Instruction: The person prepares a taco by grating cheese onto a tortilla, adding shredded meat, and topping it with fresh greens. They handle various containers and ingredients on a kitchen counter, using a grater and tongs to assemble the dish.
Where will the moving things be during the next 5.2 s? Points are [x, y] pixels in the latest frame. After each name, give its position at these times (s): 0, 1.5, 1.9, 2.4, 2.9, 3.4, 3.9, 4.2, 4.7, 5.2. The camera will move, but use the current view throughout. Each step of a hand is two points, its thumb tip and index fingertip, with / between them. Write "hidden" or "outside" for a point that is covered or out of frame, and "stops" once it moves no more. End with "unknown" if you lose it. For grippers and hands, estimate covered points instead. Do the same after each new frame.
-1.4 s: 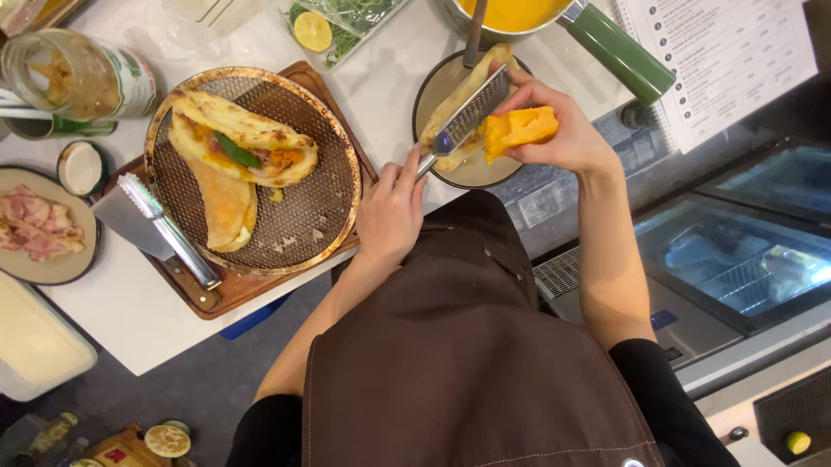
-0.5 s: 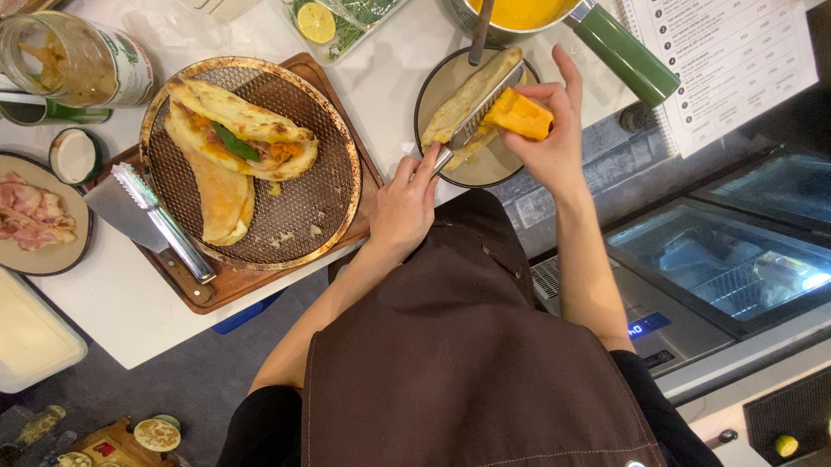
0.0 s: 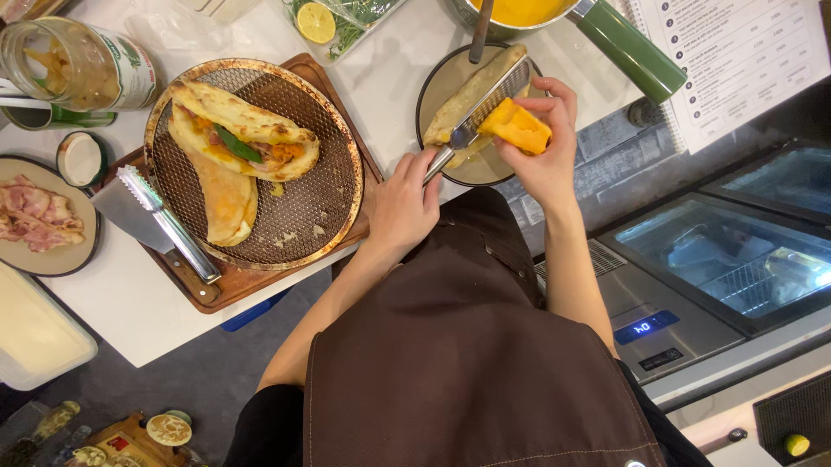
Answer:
metal hand grater: [476, 118] [476, 106] [479, 109] [486, 112] [484, 115] [489, 115] [490, 115] [491, 127] [379, 154] [179, 278]
orange cheese block: [515, 127] [507, 116] [525, 109] [519, 110] [522, 110] [559, 139] [540, 143] [555, 154] [552, 165] [429, 106]
left hand: [440, 177]/[436, 149] [438, 152]/[433, 110] [439, 152]/[432, 110] [443, 154]/[440, 113] [441, 156]/[436, 117] [432, 146]/[428, 126] [429, 148]/[424, 126] [434, 159]/[424, 142] [351, 202]/[357, 199] [242, 307]/[240, 294]
right hand: [501, 139]/[518, 104] [490, 128]/[518, 101] [504, 115]/[535, 94] [511, 116]/[544, 96] [511, 115]/[545, 95] [551, 137]/[581, 123] [532, 150]/[555, 128] [560, 155]/[568, 135] [554, 176]/[551, 150] [374, 171]/[366, 122]

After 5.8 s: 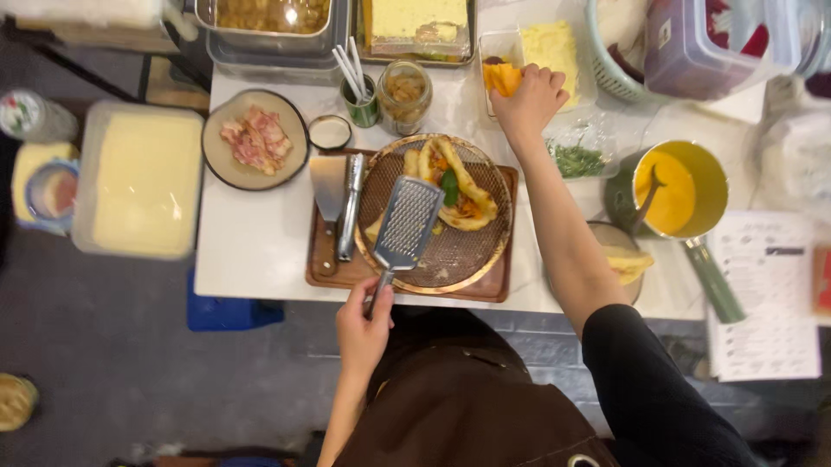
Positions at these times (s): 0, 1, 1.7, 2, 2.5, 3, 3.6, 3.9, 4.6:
metal hand grater: [403, 240] [512, 75] [571, 108] [571, 108] [571, 108] hidden hidden hidden hidden
orange cheese block: [501, 79] [484, 87] [484, 87] [484, 87] [484, 87] [484, 87] hidden hidden hidden
left hand: [389, 290]/[385, 282] [518, 111]/[487, 77] [533, 194]/[539, 147] [528, 222]/[539, 179] [503, 277]/[494, 275] outside outside outside outside
right hand: [497, 91]/[521, 74] [600, 305]/[610, 308] [634, 273]/[638, 275] [635, 285]/[643, 279] [668, 345]/[666, 329] outside outside outside outside

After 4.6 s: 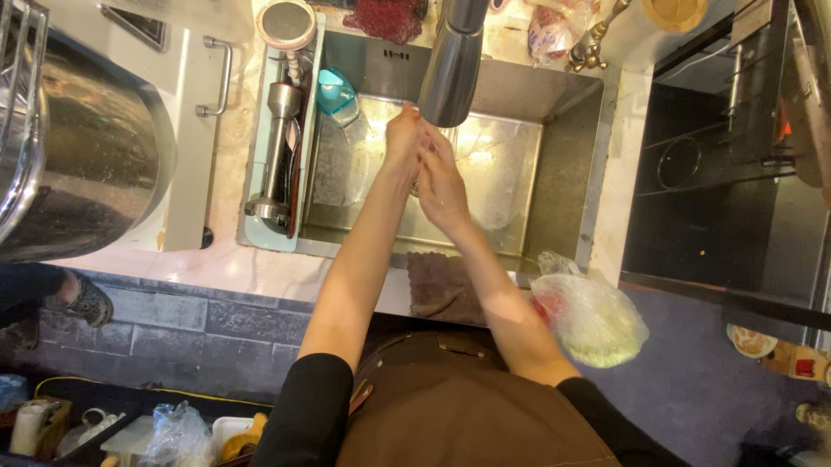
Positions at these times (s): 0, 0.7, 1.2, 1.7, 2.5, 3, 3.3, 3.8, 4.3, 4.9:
dark red scrubber: [387, 17] [387, 17] [393, 15] [460, 122] [382, 70] [383, 22] [383, 22] [383, 22] hidden hidden
left hand: [412, 106]/[424, 116] [427, 145]/[422, 158] [392, 24]/[387, 12] [445, 160]/[443, 127] [369, 63]/[379, 58] [417, 85]/[405, 69] [434, 121]/[452, 117] [440, 142]/[432, 125] [435, 146]/[415, 133] [422, 149]/[431, 147]
right hand: [418, 157]/[418, 128] [436, 128]/[418, 131] [442, 143]/[418, 147] [455, 131]/[429, 126] [423, 127]/[406, 135] [444, 125]/[423, 120] [450, 135]/[437, 127] [434, 130]/[418, 133] [440, 129]/[410, 124] [526, 62]/[489, 58]

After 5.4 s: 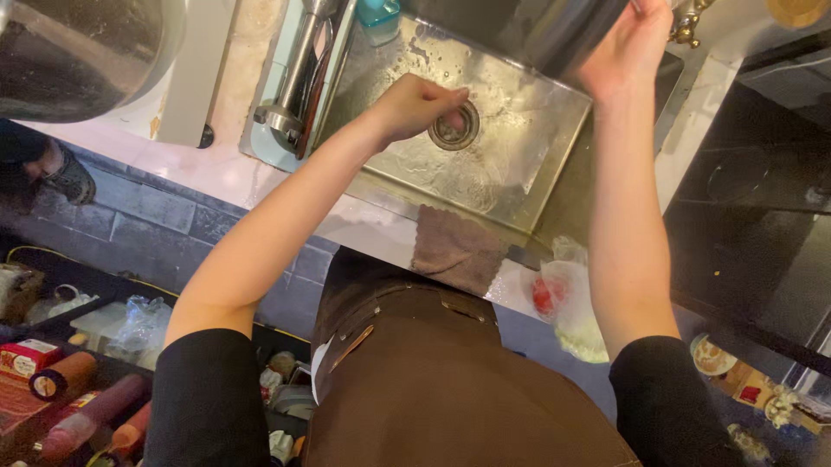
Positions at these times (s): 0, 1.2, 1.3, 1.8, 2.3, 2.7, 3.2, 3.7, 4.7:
left hand: [470, 99]/[464, 113] [328, 344]/[310, 327] [338, 392]/[330, 378] outside outside [138, 464]/[144, 440] [121, 464]/[125, 440] outside outside

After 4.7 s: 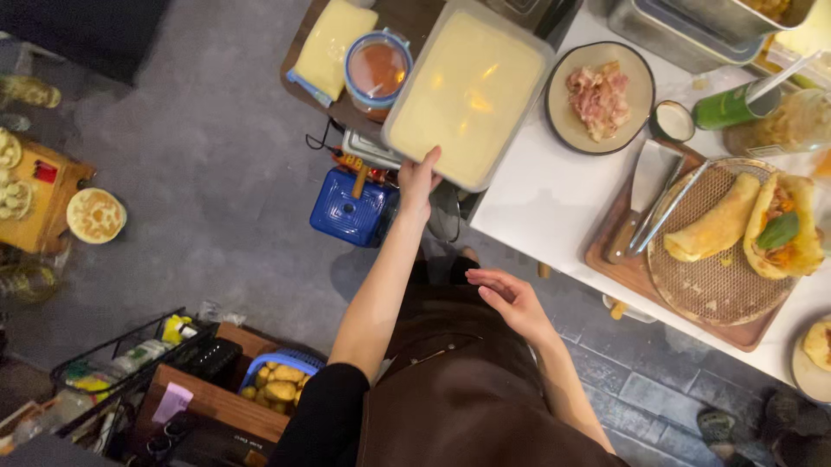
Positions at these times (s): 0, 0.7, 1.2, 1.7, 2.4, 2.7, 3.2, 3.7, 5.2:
large clear tub with pale yellow contents: [469, 93] [372, 83] outside outside hidden hidden hidden hidden hidden
light blue lid with label: hidden [496, 78] [476, 97] [473, 98] [474, 86] [477, 79] [475, 85] [476, 90] [473, 96]
plastic container of shredded meat: hidden [496, 82] [475, 101] [471, 101] [472, 88] [475, 82] [473, 88] [475, 92] [472, 98]
left hand: [437, 149]/[430, 143] [320, 189]/[319, 174] outside outside outside outside outside outside [486, 95]/[485, 75]
right hand: [483, 290]/[473, 273] [471, 186]/[460, 179] [454, 160]/[442, 167] [452, 163]/[444, 169] [453, 149]/[465, 164] [456, 143]/[465, 152] [464, 145]/[472, 154] [466, 163]/[461, 170] [472, 160]/[473, 164]

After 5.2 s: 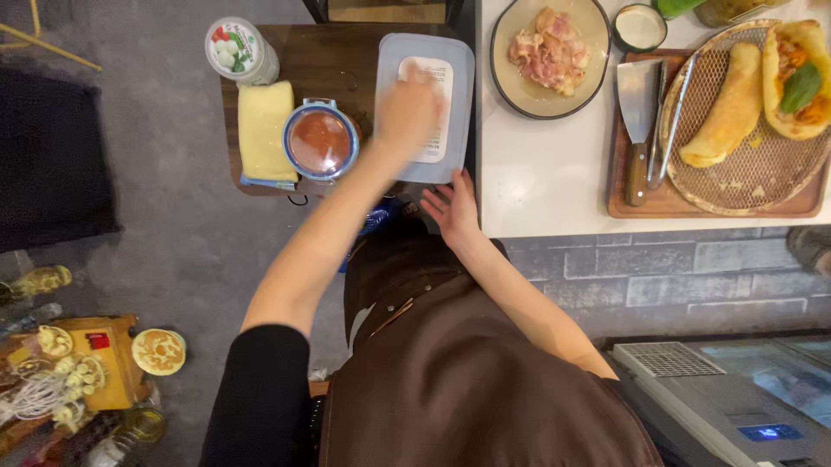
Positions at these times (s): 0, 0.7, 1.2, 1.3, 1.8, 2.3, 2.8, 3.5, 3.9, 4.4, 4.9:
light blue lid with label: [425, 110] [422, 107] [417, 114] [416, 116] [419, 114] [418, 112] [418, 108] [423, 100] [432, 187] [392, 108] [381, 44]
plastic container of shredded meat: [425, 113] [426, 102] [419, 108] [419, 110] [423, 107] [423, 105] [432, 99] [416, 55] [413, 94] [454, 44] [454, 44]
left hand: [437, 104]/[425, 85] [402, 39]/[385, 19] [389, 44]/[374, 36] [389, 46]/[376, 40] [391, 55]/[381, 44] [389, 53]/[383, 48] [390, 40]/[383, 33] [394, 73]/[386, 57] [410, 224]/[406, 200] [370, 208]/[371, 194] [417, 88]/[415, 58]
right hand: [456, 171]/[458, 168] [427, 164]/[451, 159] [430, 169]/[448, 165] [431, 171]/[451, 165] [431, 170]/[451, 168] [431, 167]/[444, 169] [454, 34]/[449, 15] [428, 47]/[419, 42] [420, 42]/[416, 25] [532, 156]/[539, 151] [531, 227]/[535, 219]

